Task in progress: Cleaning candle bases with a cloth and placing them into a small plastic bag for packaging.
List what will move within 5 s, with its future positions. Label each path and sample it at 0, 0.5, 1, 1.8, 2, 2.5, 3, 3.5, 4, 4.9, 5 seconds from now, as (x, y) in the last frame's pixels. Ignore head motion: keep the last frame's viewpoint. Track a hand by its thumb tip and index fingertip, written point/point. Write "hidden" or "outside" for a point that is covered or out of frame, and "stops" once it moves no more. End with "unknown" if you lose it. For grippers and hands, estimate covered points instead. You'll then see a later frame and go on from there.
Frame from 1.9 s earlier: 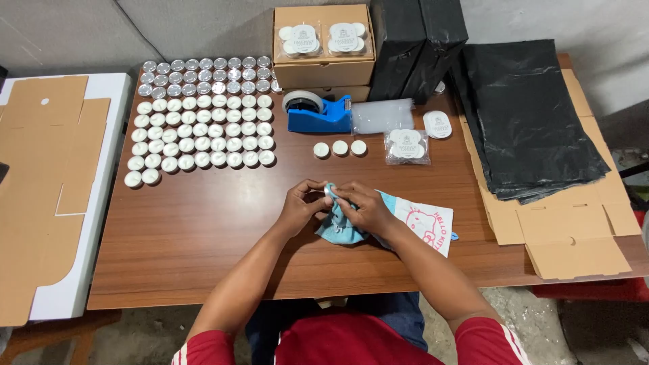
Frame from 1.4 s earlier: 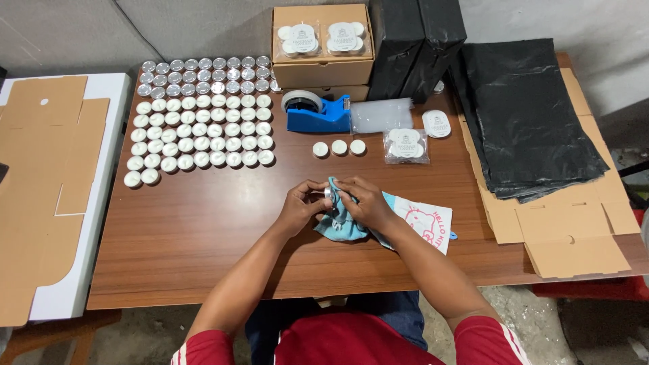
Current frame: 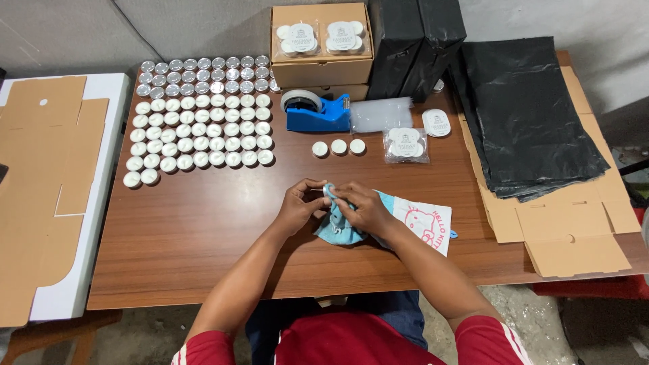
blue and white Hello Kitty cloth: (390, 220) (390, 218) (389, 219) (389, 220) (389, 218) (389, 218) (389, 216) (392, 220) (400, 232) stops
white tealight candle: (327, 191) (329, 196) (326, 191) (324, 192) (325, 194) (330, 192) (329, 189) (307, 169) (295, 153) stops
left hand: (329, 200)/(325, 185) (332, 205)/(329, 189) (325, 189)/(328, 187) (322, 185)/(327, 194) (326, 187)/(329, 195) (332, 200)/(329, 182) (330, 199)/(326, 182) (312, 175)/(309, 157) (296, 160)/(291, 142) (298, 162)/(289, 147) (297, 162)/(288, 148)
right hand: (333, 199)/(330, 191) (338, 189)/(334, 181) (335, 196)/(333, 190) (334, 200)/(332, 193) (334, 190)/(332, 183) (337, 191)/(335, 184) (336, 193)/(332, 183) (338, 208)/(332, 201) (367, 203)/(362, 195) (422, 106)/(422, 109) (426, 107)/(426, 109)

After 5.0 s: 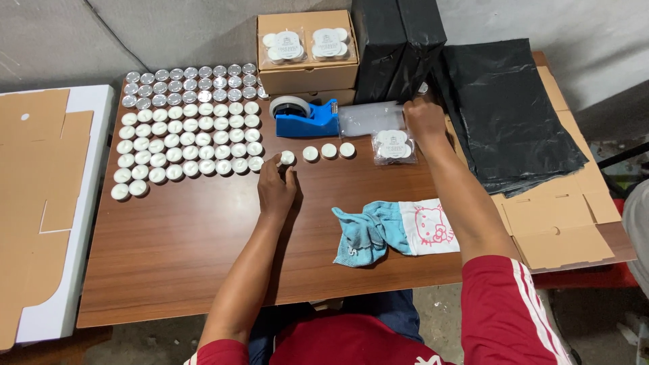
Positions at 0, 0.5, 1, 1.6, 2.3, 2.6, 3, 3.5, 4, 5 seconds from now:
white tealight candle: (347, 150) (347, 150) (347, 150) (347, 150) (347, 150) (347, 150) (347, 150) (347, 150) (344, 151) (320, 195)
small clear plastic bag: hidden hidden hidden hidden (414, 93) (330, 185) (317, 190) (312, 194) stops
left hand: (289, 169)/(279, 155) (290, 169)/(283, 158) (289, 170)/(285, 161) (290, 170)/(286, 163) (286, 169)/(285, 162) (309, 178)/(304, 166) (307, 179)/(299, 173) (302, 180)/(298, 178) (301, 182)/(297, 177) (298, 187)/(295, 180)
right hand: (412, 110)/(412, 113) (418, 105)/(420, 108) (403, 113)/(409, 105) (409, 104)/(406, 103) (447, 96)/(445, 94) (359, 165)/(357, 161) (327, 186)/(334, 161) (332, 186)/(330, 184) (340, 160)/(352, 151) (326, 161)/(327, 139)

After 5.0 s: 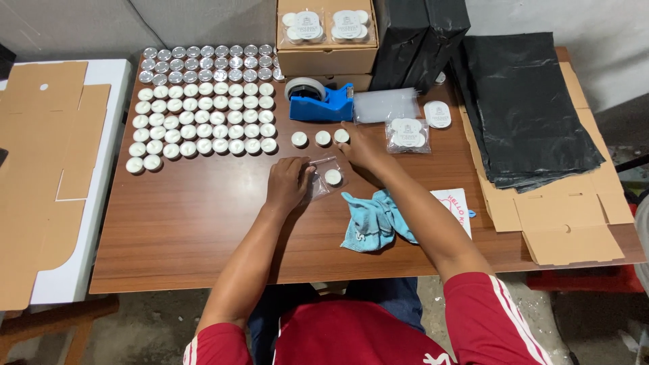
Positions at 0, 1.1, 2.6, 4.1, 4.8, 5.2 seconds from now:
white tealight candle: (299, 139) (299, 139) (299, 139) (328, 162) (330, 167) (325, 168)
white tealight candle: (323, 138) (323, 138) (336, 142) (310, 189) (334, 184) (331, 183)
white tealight candle: (342, 136) (326, 163) (315, 171) (287, 180) (314, 170) (311, 170)
white tealight candle: (333, 177) (332, 178) (320, 185) (294, 192) (319, 184) (315, 185)
small clear plastic bag: (324, 177) (327, 175) (325, 178) (300, 185) (326, 178) (325, 177)
left hand: (311, 168)/(308, 161) (328, 196)/(319, 159) (328, 197)/(316, 161) (305, 207)/(279, 174) (327, 195)/(307, 164) (329, 194)/(308, 163)
right hand: (340, 145)/(342, 123) (348, 160)/(337, 145) (335, 152)/(334, 137) (325, 173)/(329, 161) (345, 163)/(343, 150) (349, 147)/(345, 145)

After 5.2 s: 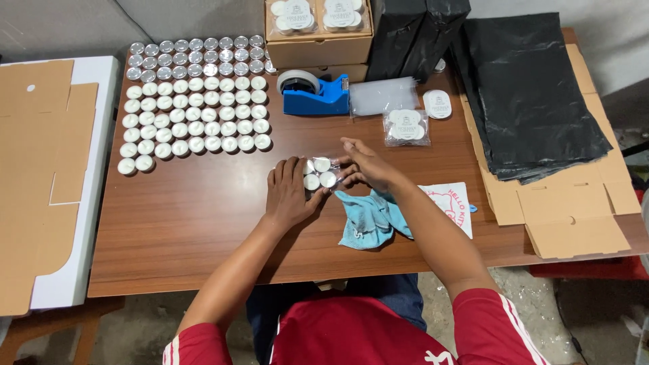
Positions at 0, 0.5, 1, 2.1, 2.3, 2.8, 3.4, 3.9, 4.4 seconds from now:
white tealight candle: (321, 164) (313, 165) (309, 169) (307, 171) (309, 176) (309, 176) (311, 180) (314, 170) (312, 170)
white tealight candle: (328, 179) (318, 180) (314, 184) (317, 182) (322, 181) stops
white tealight candle: (307, 167) hidden hidden hidden hidden hidden (311, 196) (303, 184) (305, 183)
white tealight candle: (311, 182) (307, 186) hidden hidden hidden (321, 194) (328, 196) (316, 193) (316, 192)
white printed label card: hidden hidden hidden hidden hidden (437, 101) (451, 94) (365, 137) (331, 160)
left hand: (327, 191)/(304, 159) (327, 191)/(305, 159) (328, 191)/(306, 161) (327, 185)/(298, 165) (328, 188)/(299, 168) (329, 196)/(300, 171) (322, 212)/(299, 169) (307, 197)/(291, 169) (322, 202)/(300, 173)
right hand: (346, 142)/(342, 139) (345, 132)/(336, 137) (337, 132)/(329, 140) (347, 164)/(347, 154) (350, 167)/(350, 161) (447, 99)/(448, 104) (452, 95)/(459, 96) (372, 130)/(377, 125) (345, 152)/(344, 148)

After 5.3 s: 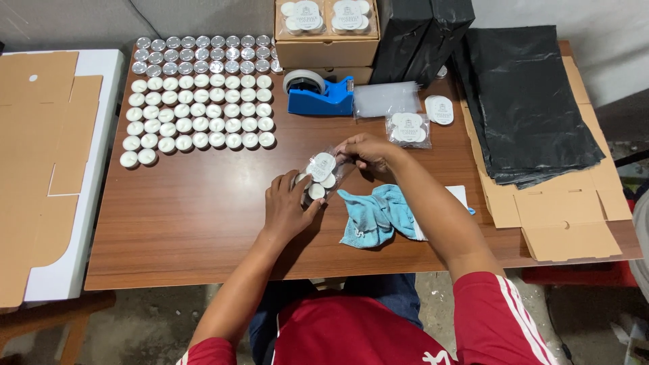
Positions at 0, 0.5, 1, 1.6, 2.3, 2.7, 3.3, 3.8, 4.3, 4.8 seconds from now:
small clear plastic bag: (322, 174) (322, 175) (322, 176) (322, 173) (314, 182) (316, 167) (324, 153) (322, 173) stops
white printed label card: (321, 166) (321, 170) (318, 176) (314, 178) (311, 186) hidden hidden hidden hidden hidden
left hand: (320, 202)/(308, 178) (320, 200)/(307, 176) (321, 201)/(308, 178) (321, 203)/(308, 176) (295, 167)/(290, 165) (299, 153)/(298, 151) (308, 147)/(306, 145) (308, 182)/(309, 184) (306, 183)/(310, 169) (316, 180)/(314, 177)
right hand: (340, 152)/(336, 152) (333, 164)/(330, 156) (336, 135)/(330, 144) (336, 158)/(330, 140) (325, 158)/(327, 158) (338, 145)/(337, 147) (346, 141)/(342, 138) (341, 175)/(339, 173) stops

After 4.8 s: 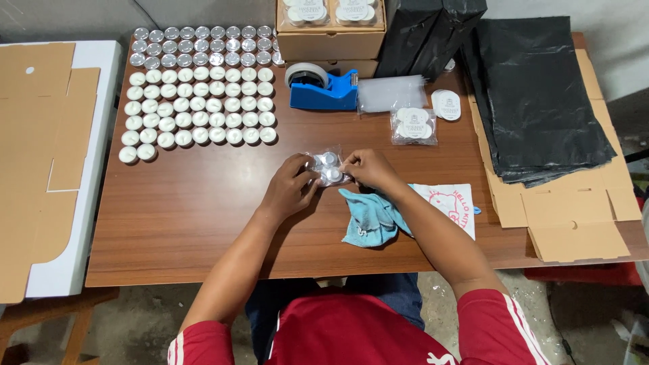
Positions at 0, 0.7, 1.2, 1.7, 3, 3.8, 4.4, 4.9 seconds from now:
left hand: (318, 179)/(316, 175) (318, 179)/(317, 175) (317, 178)/(316, 173) (317, 179)/(316, 174) (316, 177)/(316, 172) (320, 183)/(316, 170) (309, 162)/(310, 154) (309, 149)/(308, 146)
right hand: (345, 169)/(344, 168) (345, 76)/(345, 79) (358, 70)/(355, 79) (371, 75)/(362, 85) (330, 159)/(328, 157) (341, 184)/(330, 160) (337, 154)/(337, 148) (342, 144)/(344, 148)

